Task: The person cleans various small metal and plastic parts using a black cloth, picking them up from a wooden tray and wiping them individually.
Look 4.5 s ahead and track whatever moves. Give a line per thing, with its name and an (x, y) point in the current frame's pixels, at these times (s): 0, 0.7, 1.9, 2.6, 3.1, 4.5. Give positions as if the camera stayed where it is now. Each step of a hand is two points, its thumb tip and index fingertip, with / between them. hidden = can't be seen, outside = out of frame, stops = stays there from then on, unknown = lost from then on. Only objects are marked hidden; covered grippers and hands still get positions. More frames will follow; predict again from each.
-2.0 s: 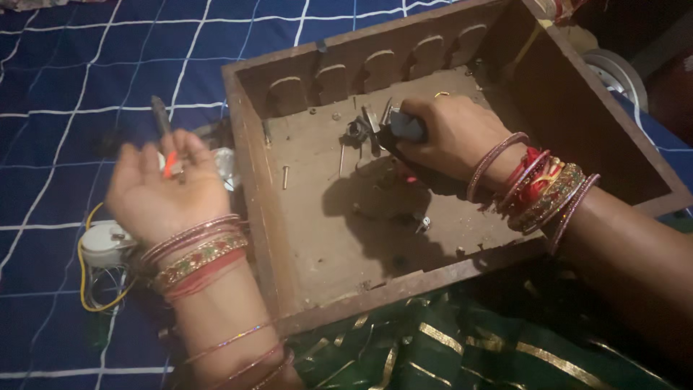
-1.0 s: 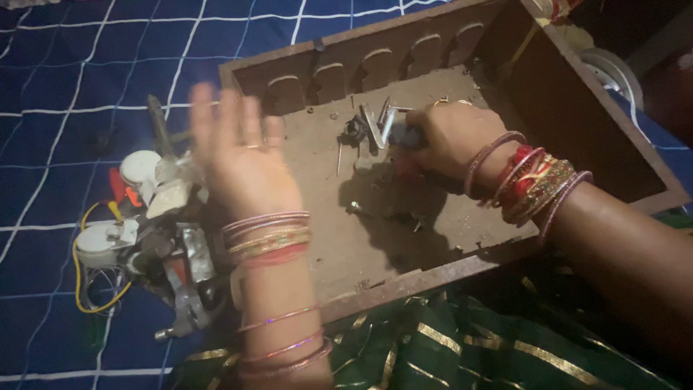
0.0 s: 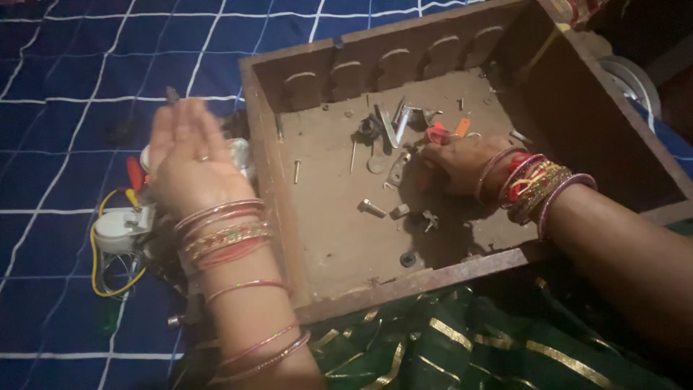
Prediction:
black cloth with red trim: (431, 152) (432, 152) (406, 121) (386, 135) (421, 106) (421, 123)
left hand: (184, 128)/(164, 108) (376, 111)/(358, 83) (356, 137)/(373, 123) (375, 135)/(391, 123) (413, 150)/(420, 126) (122, 157)/(151, 151)
right hand: (447, 187)/(431, 166) (432, 202)/(430, 184) (381, 140)/(381, 112) (374, 145)/(381, 111) (408, 101)/(425, 68) (416, 125)/(425, 103)

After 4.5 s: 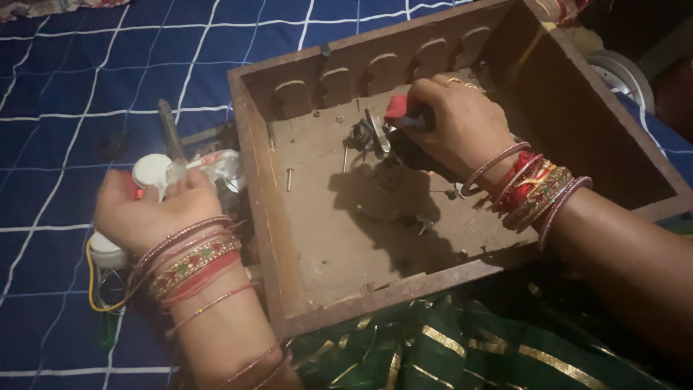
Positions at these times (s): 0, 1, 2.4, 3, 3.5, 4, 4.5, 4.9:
black cloth with red trim: (409, 125) (408, 151) (377, 125) (394, 112) (384, 119) (400, 105) (414, 107) (410, 114)
small dark metal fitting: hidden hidden hidden hidden hidden (365, 113) (282, 116) (177, 169)
left hand: (107, 169)/(138, 161) (350, 119)/(337, 99) (383, 136)/(392, 130) (362, 140)/(366, 128) (350, 137)/(362, 127) (369, 119)/(383, 118) (294, 96)/(297, 90) (143, 149)/(154, 141)
right hand: (404, 126)/(412, 104) (402, 159)/(397, 102) (366, 140)/(374, 96) (385, 111)/(380, 73) (376, 112)/(373, 90) (384, 110)/(384, 87) (399, 104)/(411, 83) (399, 117)/(414, 99)

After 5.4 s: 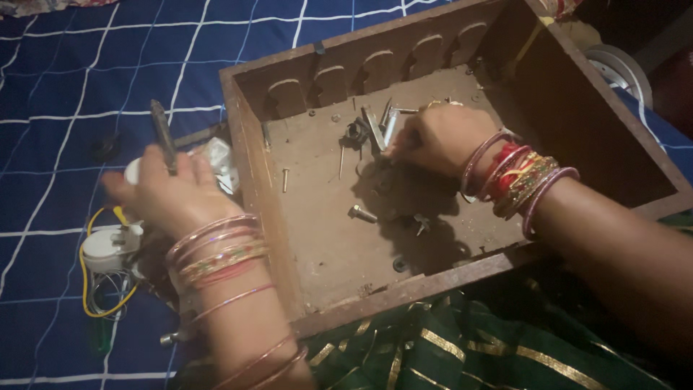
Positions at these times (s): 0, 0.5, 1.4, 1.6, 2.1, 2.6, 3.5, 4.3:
black cloth with red trim: (409, 144) (405, 177) (413, 160) (389, 142) (376, 137) (360, 155) (391, 125) (376, 138)
left hand: (152, 153)/(119, 169) (366, 129)/(353, 117) (390, 147)/(360, 134) (364, 116)/(368, 111) (333, 144)/(360, 128) (329, 136)/(370, 116) (318, 144)/(359, 141) (317, 139)/(361, 126)
right hand: (401, 153)/(406, 149) (398, 211)/(374, 157) (401, 184)/(412, 175) (371, 155)/(366, 120) (364, 145)/(358, 120) (343, 165)/(344, 135) (389, 108)/(392, 98) (348, 143)/(351, 135)

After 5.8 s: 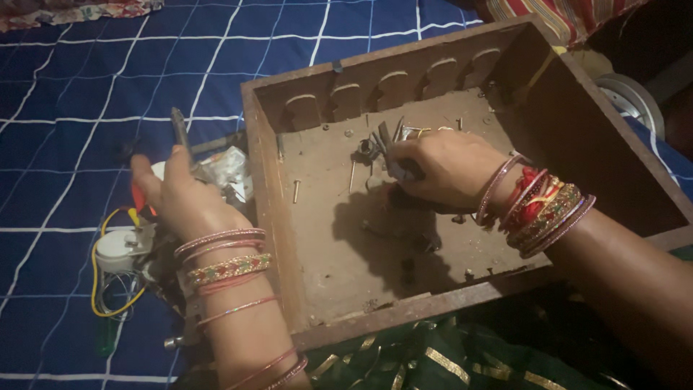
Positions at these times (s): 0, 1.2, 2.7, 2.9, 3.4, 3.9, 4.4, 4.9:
black cloth with red trim: (407, 171) (439, 181) (402, 147) (412, 133) (398, 145) (411, 132) (421, 121) (422, 147)
left hand: (181, 150)/(137, 154) (380, 157)/(360, 140) (385, 142)/(394, 129) (401, 150)/(406, 130) (356, 142)/(381, 125) (367, 131)/(397, 112) (381, 130)/(403, 119) (321, 117)/(344, 108)
right hand: (402, 182)/(406, 173) (403, 233)/(395, 208) (388, 135)/(399, 127) (405, 118)/(416, 108) (385, 139)/(387, 125) (382, 153)/(380, 132) (394, 121)/(409, 114) (416, 94)/(423, 96)

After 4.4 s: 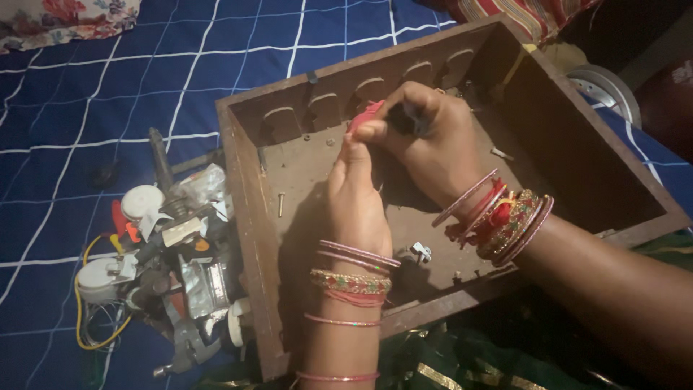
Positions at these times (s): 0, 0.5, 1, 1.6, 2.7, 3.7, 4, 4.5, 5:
black cloth with red trim: (392, 130) (395, 156) (401, 161) (431, 136) (439, 174) (435, 175) (396, 171) (379, 172) (362, 173)
left hand: (354, 142)/(376, 129) (292, 133)/(317, 121) (162, 189)/(159, 181) (210, 171)/(194, 154) (399, 174)/(379, 157) (399, 174)/(376, 158) (373, 151)/(350, 148) (315, 159)/(332, 152) (337, 142)/(360, 121)
right hand: (365, 132)/(380, 124) (384, 104)/(392, 105) (381, 113)/(389, 116) (411, 131)/(418, 104) (420, 187)/(432, 177) (418, 183)/(435, 172) (381, 181)/(387, 172) (360, 129)/(367, 104) (344, 170)/(347, 151)

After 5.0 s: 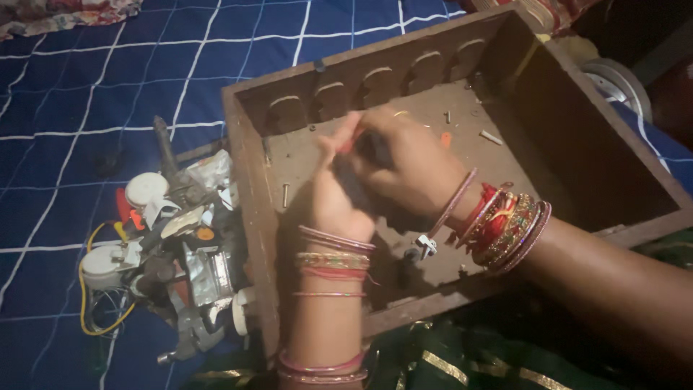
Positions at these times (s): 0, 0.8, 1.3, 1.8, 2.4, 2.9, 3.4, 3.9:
black cloth with red trim: (368, 163) (373, 176) (367, 177) (384, 141) (384, 144) (420, 122) (409, 154) (419, 144)
flat silver metal strip: hidden (315, 161) (314, 141) hidden hidden (386, 121) (354, 122) (255, 136)
left hand: (342, 131)/(366, 110) (261, 131)/(303, 96) (325, 133)/(335, 129) (333, 130)/(372, 119) (346, 112)/(378, 110) (387, 120)/(391, 141) (361, 119)/(371, 146) (237, 123)/(270, 121)
right hand: (349, 159)/(353, 140) (349, 182)/(358, 161) (356, 185)/(353, 161) (360, 129)/(372, 103) (364, 127)/(374, 102) (397, 87)/(418, 71) (372, 111)/(380, 108) (391, 85)/(399, 90)

